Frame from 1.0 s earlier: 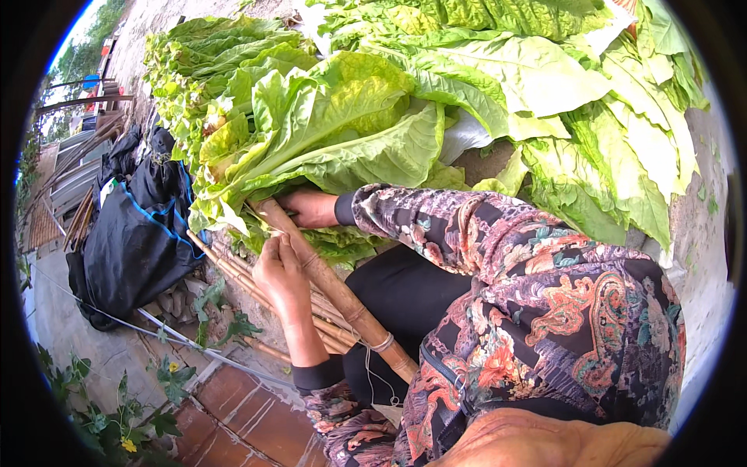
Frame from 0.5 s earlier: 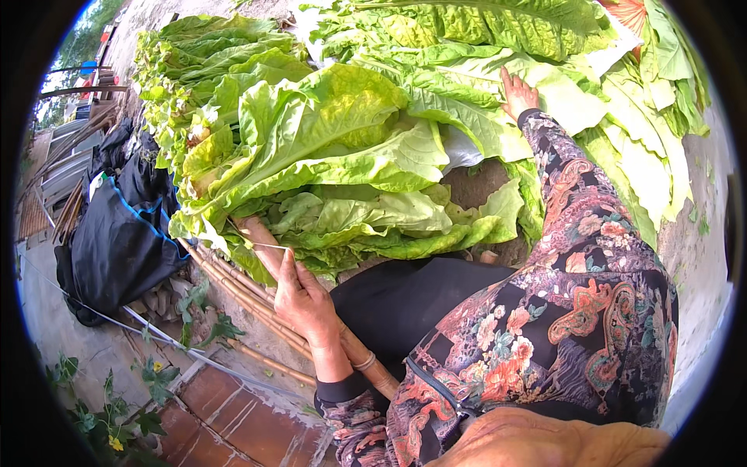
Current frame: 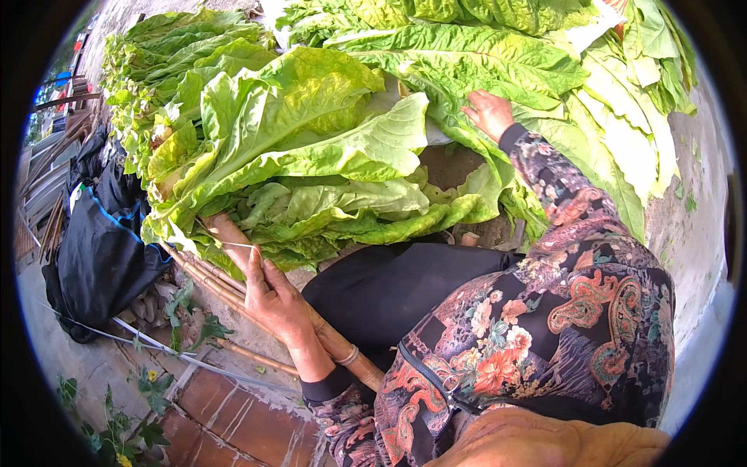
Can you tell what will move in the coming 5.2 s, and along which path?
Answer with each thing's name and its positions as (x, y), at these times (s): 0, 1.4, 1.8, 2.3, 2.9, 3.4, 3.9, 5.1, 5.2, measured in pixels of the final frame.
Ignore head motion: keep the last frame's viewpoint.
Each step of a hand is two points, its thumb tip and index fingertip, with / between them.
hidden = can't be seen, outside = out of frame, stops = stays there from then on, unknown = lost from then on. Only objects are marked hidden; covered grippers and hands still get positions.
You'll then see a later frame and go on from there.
thick bamboo pole: (317, 327) (341, 356) (339, 347) stops
white twine: (239, 245) (241, 308) (231, 330) (342, 355) (264, 262) (268, 268) (260, 336) (245, 396) (249, 385)
bunch of broad light-green tobacco leaves: (514, 134) (389, 288) (378, 238) (355, 146) (347, 191) stops
bunch of wrinkled green tobacco leaves: (479, 61) (479, 61) (479, 61) (479, 61) (479, 61) (484, 50) (423, 285) (436, 271) (435, 259)
left hand: (265, 261)/(252, 246) (278, 313)/(277, 296) (233, 323)/(261, 321) (209, 288)/(218, 286) (302, 272)/(306, 269) (310, 278)/(302, 264) (302, 334)/(283, 305) (248, 416)/(246, 408) (258, 410)/(256, 402)
right hand: (466, 111)/(472, 98) (356, 302)/(352, 272) (306, 315)/(274, 304) (239, 277)/(231, 267) (381, 53)/(378, 24) (429, 42)/(424, 25) (446, 303)/(425, 268) (408, 305)/(382, 288) (405, 285)/(381, 266)

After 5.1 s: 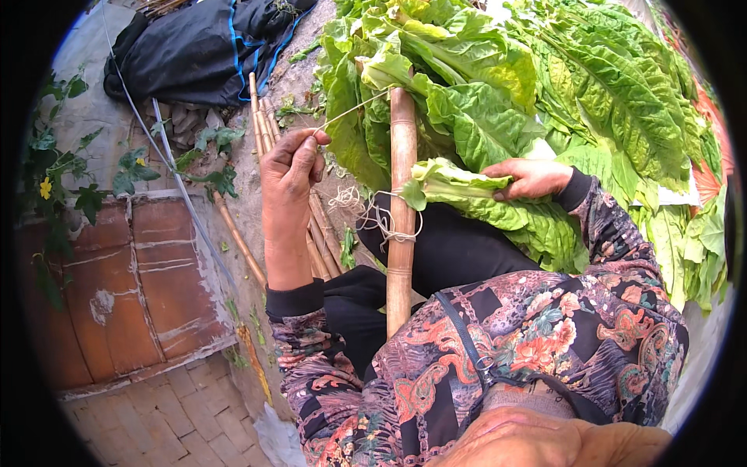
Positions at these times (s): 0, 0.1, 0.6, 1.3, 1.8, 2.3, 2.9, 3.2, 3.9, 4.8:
white twine: (348, 113) (353, 117) (379, 213) (375, 109) (439, 91) (407, 143) (373, 184) (373, 161) (389, 199) (395, 178)
bunch of wrinkled green tobacco leaves: (508, 210) (506, 208) (472, 181) (476, 170) (491, 146) (459, 183) (475, 221) stops
left hand: (312, 138)/(321, 130) (316, 151)/(325, 144) (364, 164)/(363, 169) (356, 131)/(363, 136) (456, 121)/(457, 115) (400, 85)/(407, 73) (381, 207)/(371, 167) (312, 277)/(312, 263) (375, 259)/(362, 245) (387, 199)/(383, 187)
right hand: (498, 195)/(483, 175) (495, 189)/(482, 170) (419, 131)/(413, 112) (438, 125)/(429, 107) (416, 122)/(409, 105) (416, 129)/(418, 100) (375, 161)/(360, 158) (398, 126)/(377, 123) (404, 176)/(384, 168) (437, 152)/(428, 142)

